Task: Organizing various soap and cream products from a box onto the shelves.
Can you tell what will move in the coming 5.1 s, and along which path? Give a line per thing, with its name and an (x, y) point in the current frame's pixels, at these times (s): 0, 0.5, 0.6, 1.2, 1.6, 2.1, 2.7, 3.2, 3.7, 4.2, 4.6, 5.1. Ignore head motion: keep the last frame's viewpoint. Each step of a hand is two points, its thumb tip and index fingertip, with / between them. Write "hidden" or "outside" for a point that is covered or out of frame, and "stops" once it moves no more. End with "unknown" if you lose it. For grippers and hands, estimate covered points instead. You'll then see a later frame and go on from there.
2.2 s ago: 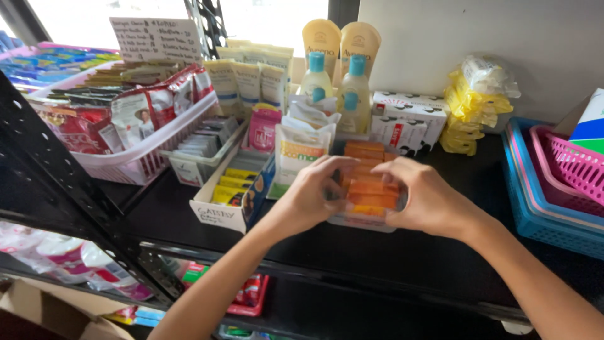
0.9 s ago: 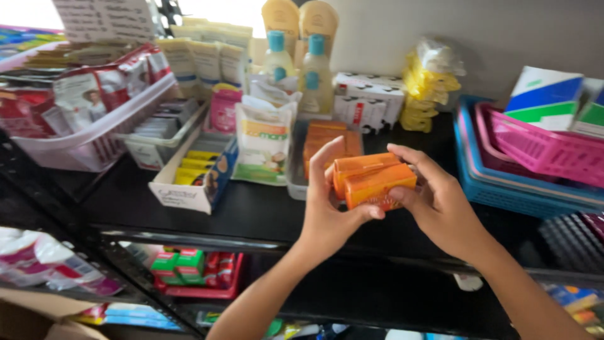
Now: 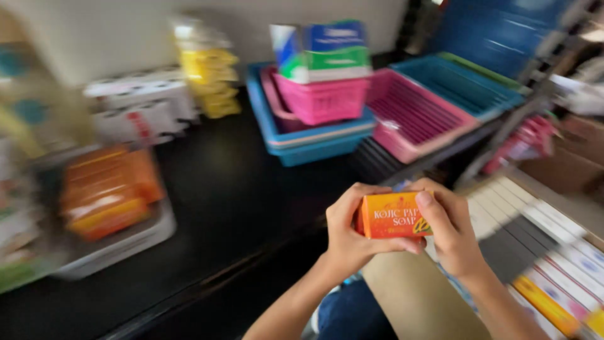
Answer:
orange Kojic papaya soap box: (396, 215) (526, 221) (543, 222) (592, 269) outside outside outside outside stops
orange Kojic papaya soap box: (361, 217) (459, 244) (474, 248) (548, 269) (574, 258) (572, 253) (576, 251) (577, 256) outside outside outside outside
left hand: (415, 245)/(386, 197) (511, 262)/(502, 203) (529, 259)/(519, 203) (575, 296)/(583, 268) (573, 268)/(575, 244) (568, 260)/(575, 240) (571, 261)/(579, 239) (571, 264)/(580, 241) (575, 285)/(587, 261) (551, 294)/(570, 290) stops
right hand: (422, 196)/(406, 205) (528, 231)/(516, 237) (532, 241)/(527, 240) (588, 294)/(592, 293) outside outside outside/(603, 300) outside outside outside outside outside

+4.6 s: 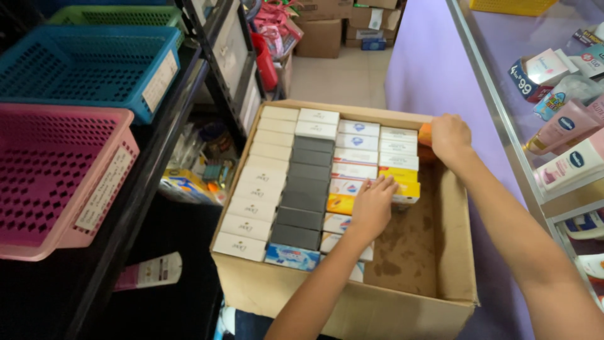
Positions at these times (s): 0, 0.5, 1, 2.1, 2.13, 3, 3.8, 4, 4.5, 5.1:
orange Kojic papaya soap box: (426, 135) (421, 144) (442, 155) stops
left hand: (386, 199)/(395, 184) (385, 199)/(394, 184) (386, 202)/(393, 182) (292, 298)/(261, 302) (276, 316)/(241, 324) unknown
right hand: (442, 131)/(439, 130) (429, 139)/(429, 142) (447, 137)/(437, 130) (313, 235)/(306, 229) (297, 246)/(289, 242) unknown

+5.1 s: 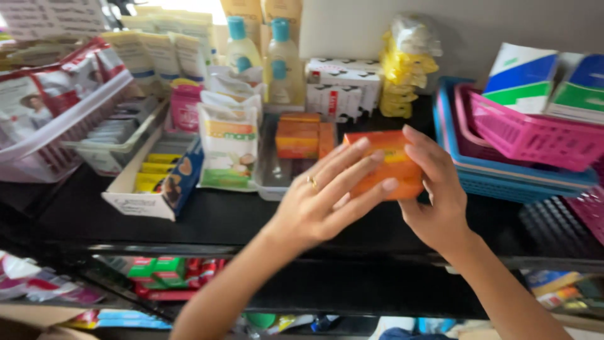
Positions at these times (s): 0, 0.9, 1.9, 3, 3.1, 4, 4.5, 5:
orange Kojic papaya soap box: (385, 176) outside outside outside stops
orange Kojic papaya soap box: (376, 142) outside outside outside outside outside outside outside
left hand: (361, 188)/(389, 175) outside outside outside outside outside outside outside
right hand: (393, 182)/(409, 150) outside outside outside outside outside outside outside

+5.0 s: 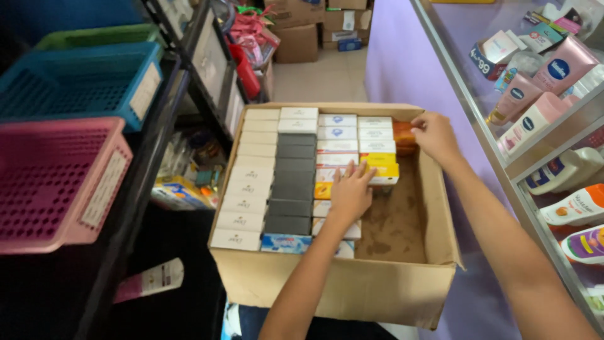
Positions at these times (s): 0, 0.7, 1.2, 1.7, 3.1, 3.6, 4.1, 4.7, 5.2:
orange Kojic papaya soap box: hidden hidden outside outside hidden hidden outside (368, 190) (410, 155)
orange Kojic papaya soap box: hidden hidden outside outside hidden outside (147, 334) (356, 174) (391, 141)
left hand: (369, 190)/(374, 168) (267, 213)/(257, 217) outside unknown
right hand: (413, 131)/(413, 124) (324, 176)/(325, 171) outside unknown

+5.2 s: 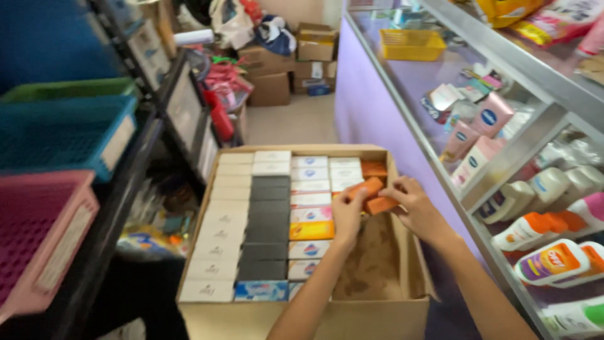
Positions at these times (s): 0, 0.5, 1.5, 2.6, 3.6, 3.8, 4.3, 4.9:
orange Kojic papaya soap box: (382, 204) (380, 178) hidden (380, 185) (380, 185) (380, 185) (380, 185) hidden
orange Kojic papaya soap box: (363, 190) (343, 185) (347, 186) (379, 162) (373, 167) (380, 177) stops
left hand: (363, 191)/(363, 187) (342, 185)/(342, 180) (345, 185)/(345, 181) (384, 210)/(379, 187) (378, 208)/(379, 195) (378, 209)/(379, 196) (356, 196)/(351, 196) (209, 267)/(188, 302)
right hand: (392, 210)/(383, 191) (398, 184)/(388, 171) (374, 182)/(375, 184) (397, 163)/(388, 152) (380, 171)/(381, 174) (382, 172)/(382, 167) (396, 169)/(398, 164) (238, 249)/(232, 238)

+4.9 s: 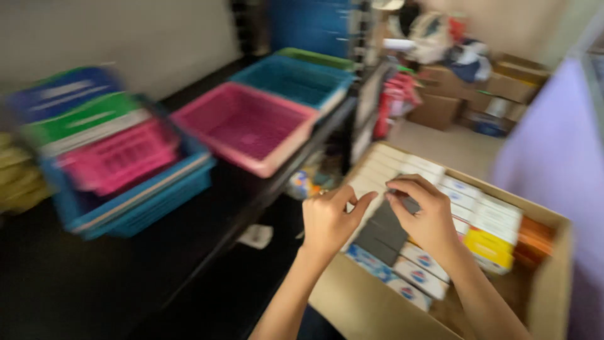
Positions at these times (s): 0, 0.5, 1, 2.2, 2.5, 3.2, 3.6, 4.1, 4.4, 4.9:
orange Kojic papaya soap box: hidden outside outside outside outside (211, 244) (366, 228) (467, 231) (477, 224) (487, 228)
orange Kojic papaya soap box: hidden outside hidden outside outside (258, 234) (410, 239) (513, 246) (533, 237) hidden
left hand: (373, 193)/(348, 209) (184, 267)/(143, 304) outside outside outside (210, 260)/(223, 234) (368, 245)/(379, 217) (468, 241)/(469, 220) (475, 230)/(468, 214) (483, 233)/(479, 218)
right hand: (389, 197)/(391, 186) (209, 237)/(197, 226) outside outside outside (270, 232)/(258, 194) (410, 241)/(399, 210) (514, 257)/(517, 235) (534, 239)/(549, 230) (509, 240)/(508, 238)

